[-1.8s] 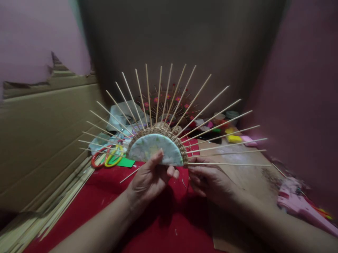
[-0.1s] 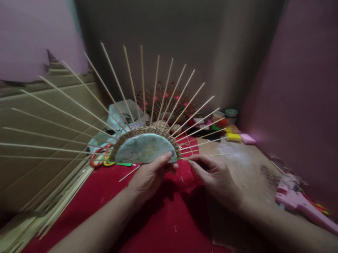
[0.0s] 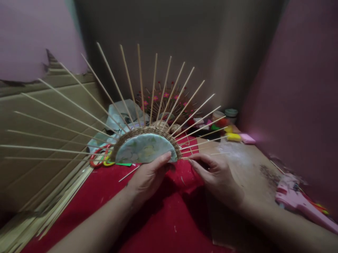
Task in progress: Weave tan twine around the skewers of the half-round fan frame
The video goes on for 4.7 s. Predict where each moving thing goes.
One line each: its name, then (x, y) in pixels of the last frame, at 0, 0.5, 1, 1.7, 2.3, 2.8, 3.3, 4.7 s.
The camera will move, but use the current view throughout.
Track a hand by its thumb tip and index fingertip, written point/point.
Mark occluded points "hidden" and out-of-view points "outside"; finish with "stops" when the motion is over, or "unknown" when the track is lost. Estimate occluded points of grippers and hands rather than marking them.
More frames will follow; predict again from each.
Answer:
half-round fan frame with skewers: (144, 141) (143, 139) (128, 130) (137, 134) (145, 137) (153, 142) (152, 142) (143, 137)
tan twine strand: (186, 159) (187, 155) (191, 144) (190, 155) (183, 157) (191, 160) (192, 161) (208, 140)
left hand: (170, 153)/(172, 151) (171, 153)/(174, 151) (158, 146)/(160, 142) (163, 152)/(167, 150) (162, 150)/(166, 148) (173, 158)/(178, 158) (174, 160)/(179, 160) (160, 150)/(161, 147)
right hand: (191, 162)/(188, 162) (196, 154)/(195, 156) (205, 141)/(203, 144) (199, 152)/(198, 154) (191, 159)/(185, 156) (190, 159)/(187, 159) (190, 160)/(189, 160) (220, 134)/(223, 138)

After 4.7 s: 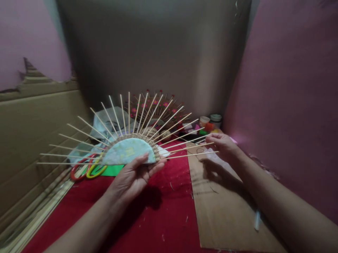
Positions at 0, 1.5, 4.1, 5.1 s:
half-round fan frame with skewers: (130, 145) (139, 148) (137, 147) (133, 146)
tan twine strand: (194, 144) (174, 153) (184, 147) (188, 144)
left hand: (148, 157)/(149, 154) (155, 166)/(164, 167) (155, 165)/(154, 162) (154, 162)/(151, 156)
right hand: (204, 138)/(207, 142) (191, 167)/(181, 151) (196, 144)/(200, 145) (205, 142)/(208, 144)

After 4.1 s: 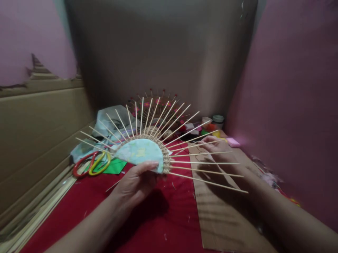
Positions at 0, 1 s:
right hand: (199, 143)/(203, 145) (209, 142)/(211, 144)

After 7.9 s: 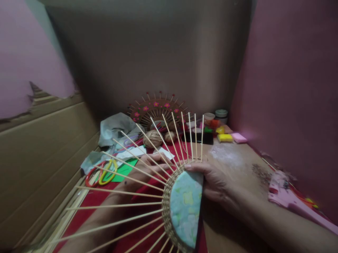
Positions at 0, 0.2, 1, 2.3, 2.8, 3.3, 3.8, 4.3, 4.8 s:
half-round fan frame with skewers: (178, 205) (179, 205) (181, 195) (177, 204) (179, 205) (178, 203) (177, 205) (176, 215) (176, 214)
tan twine strand: hidden hidden (145, 154) (178, 158) (181, 160) (183, 159) (183, 159) (179, 167) (170, 157)
left hand: (170, 165)/(170, 164) (168, 163)/(168, 162) (111, 144)/(111, 138) (174, 159)/(175, 158) (177, 158)/(170, 165) (176, 166)/(178, 167) (174, 165)/(175, 167) (171, 177)/(171, 180) (162, 139)/(159, 144)
right hand: (186, 169)/(183, 167) (186, 170)/(184, 167) (189, 164)/(184, 158) (186, 172)/(180, 166) (187, 172)/(182, 162) (187, 170)/(182, 159) (188, 167)/(181, 158) (184, 175)/(178, 165) (184, 174)/(180, 167)

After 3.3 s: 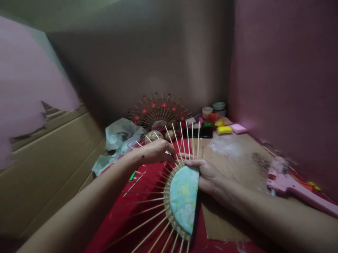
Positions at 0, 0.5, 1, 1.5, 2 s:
half-round fan frame with skewers: (177, 195) (176, 196) (175, 205) stops
tan twine strand: (180, 155) (179, 154) (175, 162) (167, 153) (160, 149)
left hand: (174, 161)/(176, 162) (171, 160)/(172, 163) (168, 172)/(169, 174) (157, 138)/(156, 142) (143, 134)/(147, 133)
right hand: (184, 164)/(180, 155) (185, 161)/(178, 154) (180, 169)/(175, 160) (181, 168)/(178, 162) (182, 168)/(178, 162)

